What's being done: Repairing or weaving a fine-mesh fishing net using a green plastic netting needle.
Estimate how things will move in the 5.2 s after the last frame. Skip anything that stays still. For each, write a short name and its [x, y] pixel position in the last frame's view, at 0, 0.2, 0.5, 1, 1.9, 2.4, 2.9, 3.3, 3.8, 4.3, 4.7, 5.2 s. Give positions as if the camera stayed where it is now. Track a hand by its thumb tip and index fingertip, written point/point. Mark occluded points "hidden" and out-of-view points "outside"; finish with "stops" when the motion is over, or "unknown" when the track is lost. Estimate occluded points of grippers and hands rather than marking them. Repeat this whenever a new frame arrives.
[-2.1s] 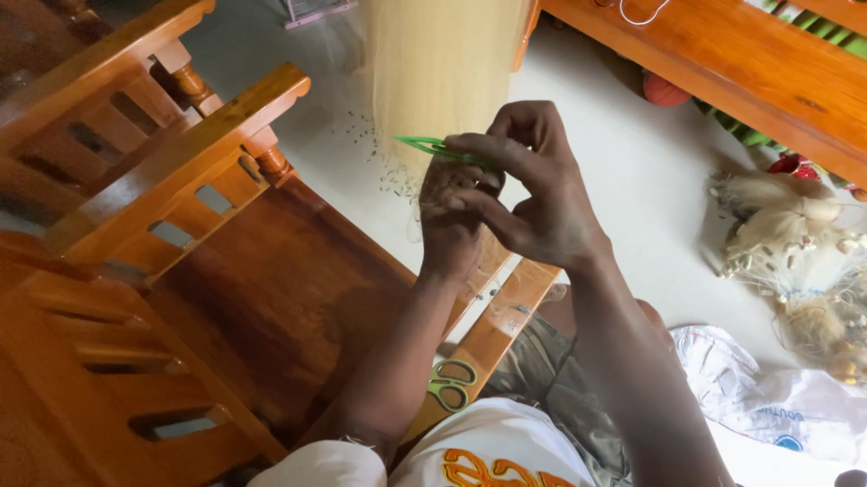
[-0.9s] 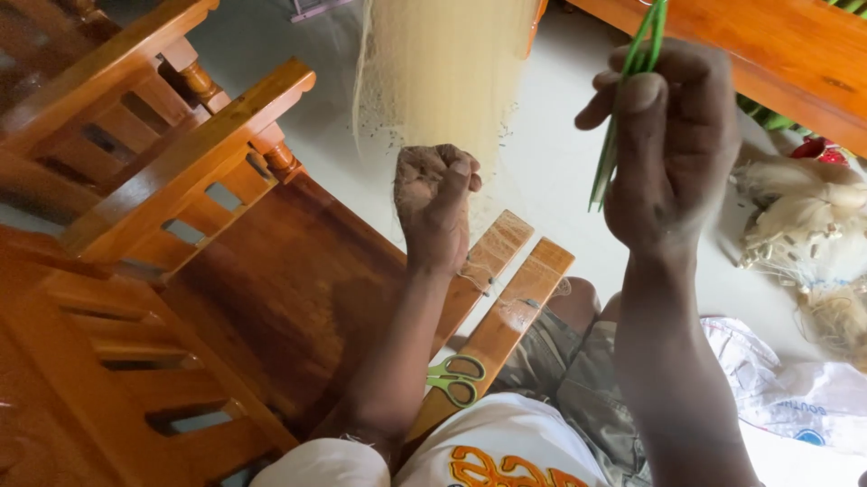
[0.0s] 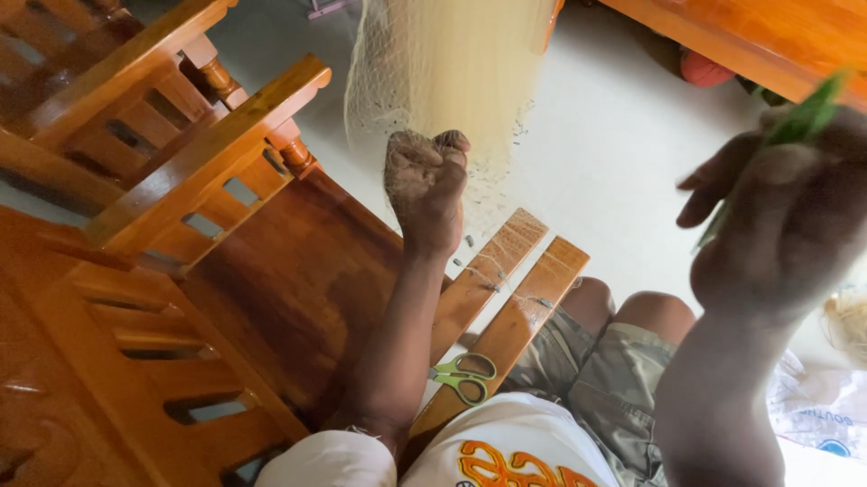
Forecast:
green plastic netting needle: [772, 149] [656, 205] [563, 289] [561, 280] [532, 163] [542, 179] [549, 157] [621, 115] [535, 359] [482, 330] [566, 199] [563, 187]
pale yellow fine-mesh fishing net: [440, 84] [443, 89] [450, 91] [451, 87] [467, 80] [481, 73] [483, 72] [482, 69] [473, 82] stops
left hand: [457, 160]/[433, 168] [465, 166]/[439, 168] [481, 165]/[453, 176] [483, 157]/[459, 152] [494, 168]/[467, 163] [508, 156]/[488, 154] [527, 161]/[498, 165] [549, 155]/[528, 157] [521, 157]/[505, 153] [509, 159]/[485, 162] [514, 164]/[490, 162] [516, 167]/[493, 164]
right hand: [788, 151]/[780, 128] [615, 220]/[620, 197] [538, 279]/[523, 272] [537, 273]/[526, 262] [542, 156]/[528, 157] [554, 180]/[552, 182] [564, 156]/[570, 145] [623, 116]/[626, 92] [508, 417]/[511, 426] [464, 316]/[421, 312] [573, 210]/[569, 179] [572, 196]/[562, 168]

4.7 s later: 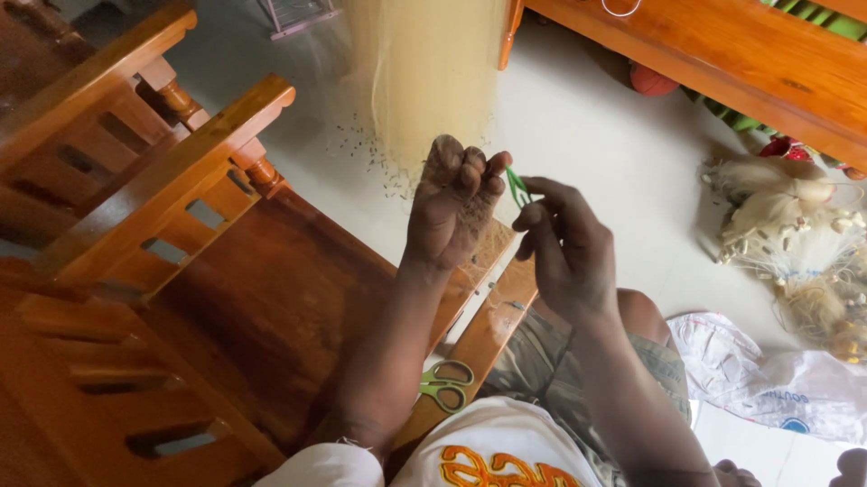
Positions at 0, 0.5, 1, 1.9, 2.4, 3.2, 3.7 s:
green plastic netting needle: [524, 200] [521, 189] [519, 202] [500, 241] [561, 193] [514, 257] [520, 283]
pale yellow fine-mesh fishing net: [428, 92] [431, 90] [433, 91] [425, 95] [418, 103] [418, 107] [416, 110]
left hand: [475, 170]/[452, 169] [476, 173]/[456, 171] [491, 172]/[466, 172] [478, 173]/[464, 176] [450, 181]/[427, 188] [456, 189]/[443, 188] [457, 195]/[436, 191]
right hand: [531, 210]/[526, 181] [530, 197]/[518, 172] [516, 208]/[516, 166] [502, 236]/[494, 224] [525, 210]/[549, 173] [498, 260]/[490, 256] [499, 280]/[487, 273]

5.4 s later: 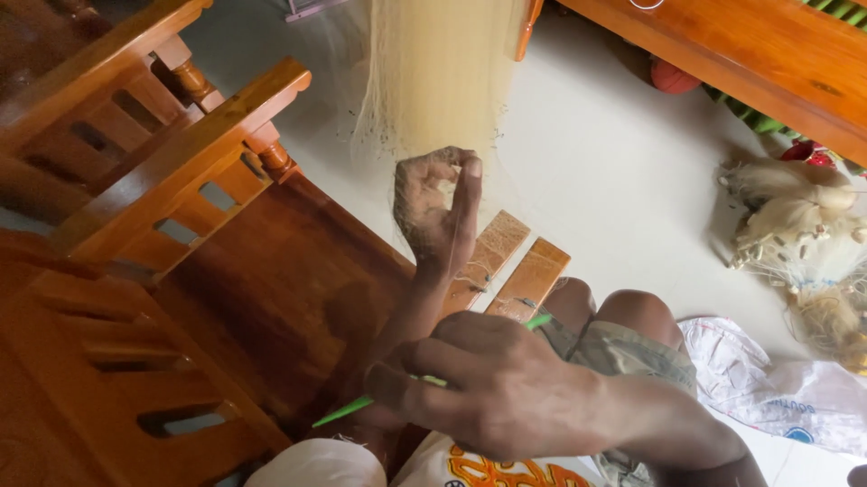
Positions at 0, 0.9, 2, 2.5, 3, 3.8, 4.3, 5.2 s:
green plastic netting needle: [433, 372] [555, 135] [660, 61] [616, 45] [594, 165] [575, 270] [638, 157] [601, 117]
pale yellow fine-mesh fishing net: [439, 89] [429, 88] [449, 88] [453, 92] [448, 98] [453, 100] [451, 91] [474, 87]
left hand: [473, 166]/[456, 172] [456, 170]/[435, 171] [480, 150]/[458, 166] [486, 162]/[464, 159] [478, 166]/[468, 172] [492, 172]/[479, 173] [469, 168]/[453, 161] [489, 172]/[475, 156]
right hand: [405, 403]/[376, 377] [509, 148]/[501, 136] [635, 85]/[642, 53] [662, 33]/[666, 32] unknown

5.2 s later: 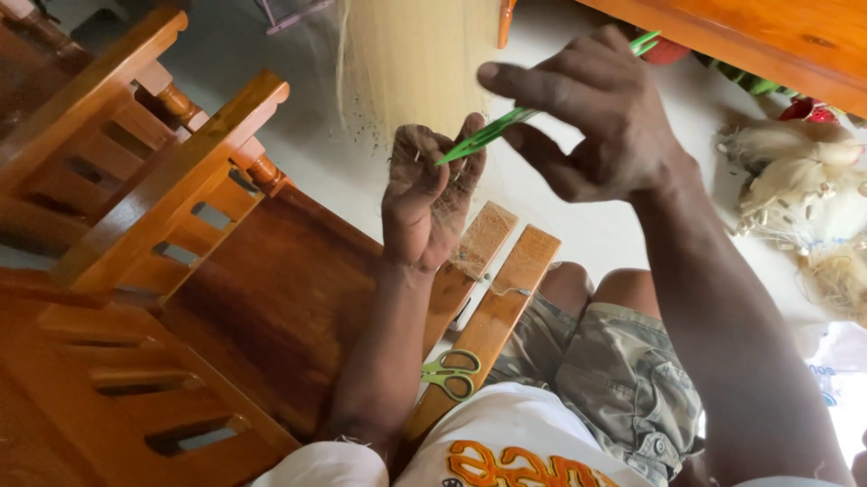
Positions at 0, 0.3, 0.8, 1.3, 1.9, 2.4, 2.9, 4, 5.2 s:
green plastic netting needle: [545, 100] [473, 143] [580, 317] [482, 348] [575, 73] [528, 92] [494, 216] [431, 396] [355, 399]
pale yellow fine-mesh fishing net: [420, 84] [423, 76] [406, 85] [403, 85] [395, 85] [394, 89] [405, 87] [416, 87] [420, 91]
left hand: [447, 167]/[432, 152] [457, 163]/[437, 151] [408, 149]/[402, 147] [434, 180]/[395, 153] [416, 142]/[398, 150] [420, 155]/[404, 159] [439, 157]/[428, 155] [447, 167]/[444, 163] [470, 176]/[446, 170]
right hand: [502, 128]/[488, 86] [474, 151]/[458, 135] [545, 318]/[557, 293] [480, 361]/[461, 331] [532, 85]/[482, 112] [485, 121]/[467, 142] [465, 225]/[446, 225] [423, 397]/[420, 402] [393, 384]/[347, 381]

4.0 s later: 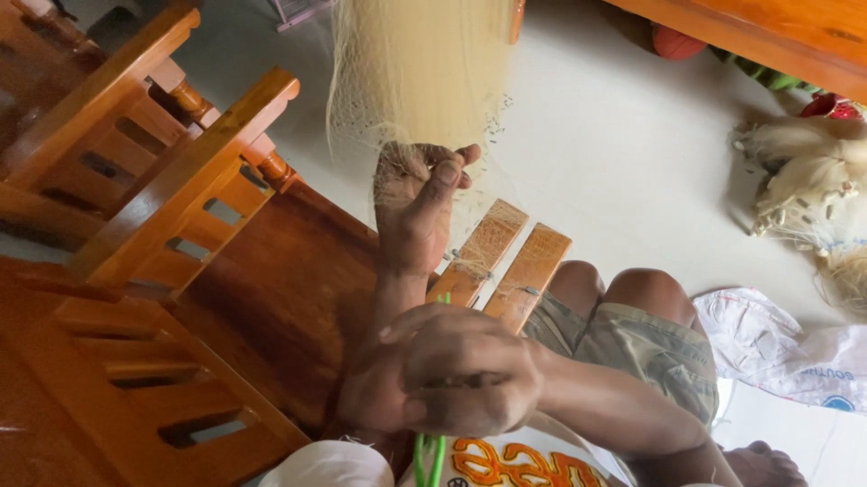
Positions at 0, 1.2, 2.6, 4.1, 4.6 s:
green plastic netting needle: [433, 406] [356, 409] [560, 140] [622, 39] [672, 286]
pale yellow fine-mesh fishing net: [423, 87] [427, 90] [401, 80] [422, 84] [420, 90]
left hand: [453, 169]/[450, 164] [477, 178]/[453, 171] [424, 147]/[420, 158] [445, 155]/[431, 159] [450, 155]/[436, 158]
right hand: [425, 408]/[423, 412] [395, 393]/[348, 390] [503, 146]/[499, 136] [651, 27]/outside [653, 303]/[636, 274]

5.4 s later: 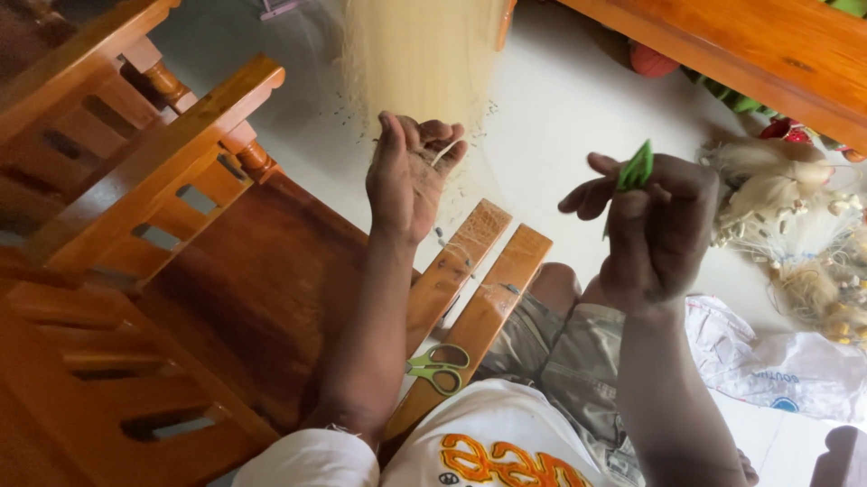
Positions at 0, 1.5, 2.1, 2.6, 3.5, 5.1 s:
green plastic netting needle: [631, 179] [509, 96] [525, 126] [567, 333] [564, 119] hidden
pale yellow fine-mesh fishing net: [420, 76] [392, 96] [415, 88] [408, 88] [405, 87] [426, 106]
left hand: [389, 118]/[414, 145] [431, 171]/[420, 166] [458, 166]/[450, 177] [443, 159]/[415, 157] [421, 137]/[413, 159] [473, 199]/[434, 192]
right hand: [629, 200]/[637, 179] [511, 92]/[506, 103] [463, 208]/[449, 177] [537, 277]/[553, 329] [479, 131]/[474, 126] unknown

